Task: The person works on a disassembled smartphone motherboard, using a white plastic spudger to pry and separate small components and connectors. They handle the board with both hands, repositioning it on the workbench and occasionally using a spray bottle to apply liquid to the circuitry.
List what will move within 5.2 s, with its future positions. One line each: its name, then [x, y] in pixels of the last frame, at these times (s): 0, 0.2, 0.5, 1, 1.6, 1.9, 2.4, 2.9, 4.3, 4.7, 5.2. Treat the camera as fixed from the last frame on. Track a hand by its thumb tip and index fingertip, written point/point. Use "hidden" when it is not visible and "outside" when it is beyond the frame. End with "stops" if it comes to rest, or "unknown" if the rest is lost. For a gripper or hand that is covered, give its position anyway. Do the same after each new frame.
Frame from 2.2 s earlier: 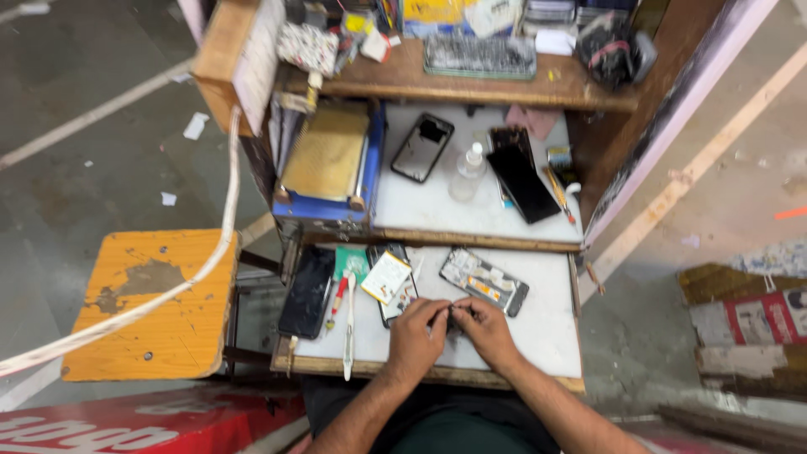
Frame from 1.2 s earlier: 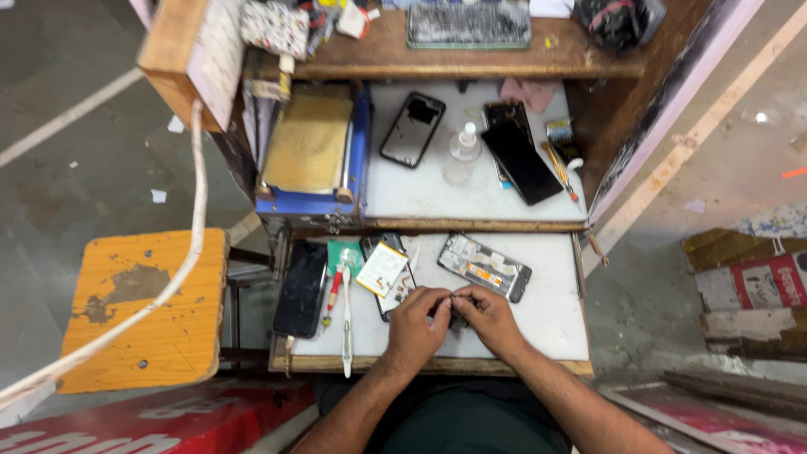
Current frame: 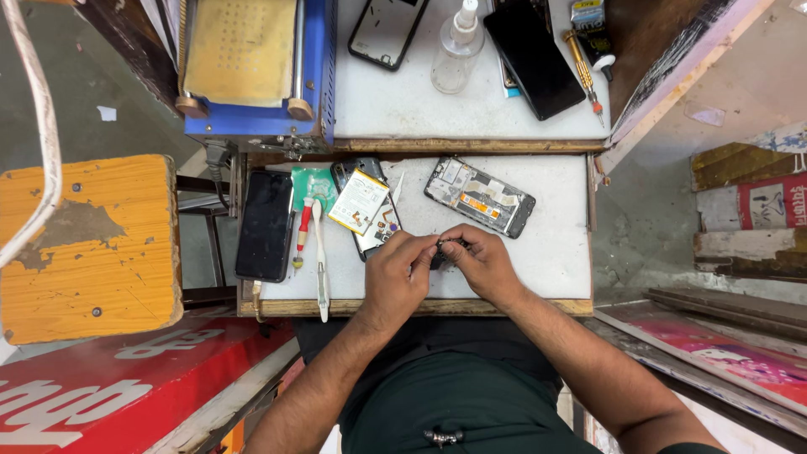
small smartphone motherboard: [440, 255] [442, 257] [442, 257] [440, 253] [427, 246] [429, 248] [429, 249] [428, 243] [442, 244] stops
left hand: [434, 248]/[435, 237] [435, 248]/[438, 239] [435, 249]/[438, 240] [435, 247]/[439, 242] [419, 246]/[420, 236] [419, 247]/[422, 237] [421, 244]/[423, 234] [419, 236]/[420, 230] [432, 242]/[431, 236] [429, 240]/[429, 233] [433, 245]/[433, 235]
right hand: [444, 246]/[438, 243] [445, 245]/[440, 244] [444, 243]/[439, 244] [443, 241]/[436, 242] [435, 245]/[428, 237] [436, 247]/[434, 233] [443, 244]/[435, 235] [441, 234]/[432, 227] [448, 233]/[447, 229] stops

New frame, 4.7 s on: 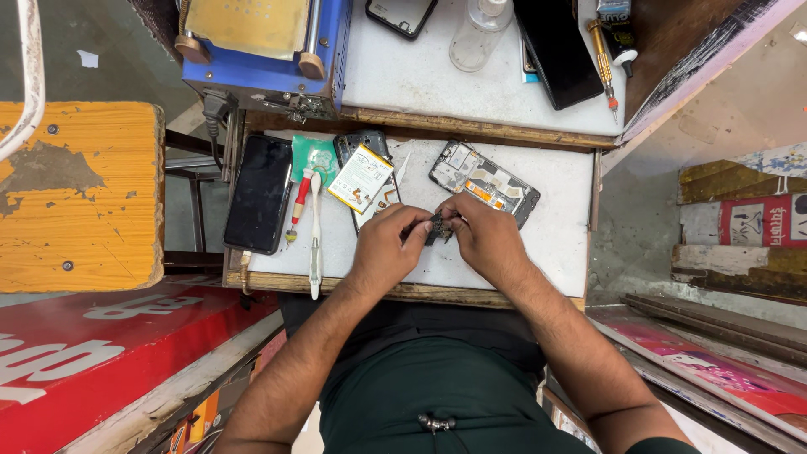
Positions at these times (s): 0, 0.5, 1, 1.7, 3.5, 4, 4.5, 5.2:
white plastic toothbrush: [315, 236] [315, 236] [315, 236] [315, 236] [315, 236] [315, 236] [308, 227] [414, 271]
left hand: [428, 224]/[428, 218] [431, 230]/[432, 219] [430, 229]/[431, 220] [433, 228]/[434, 223] [416, 237]/[416, 230] [366, 253]/[374, 241] [321, 240]/[311, 211] [410, 300]/[411, 254]

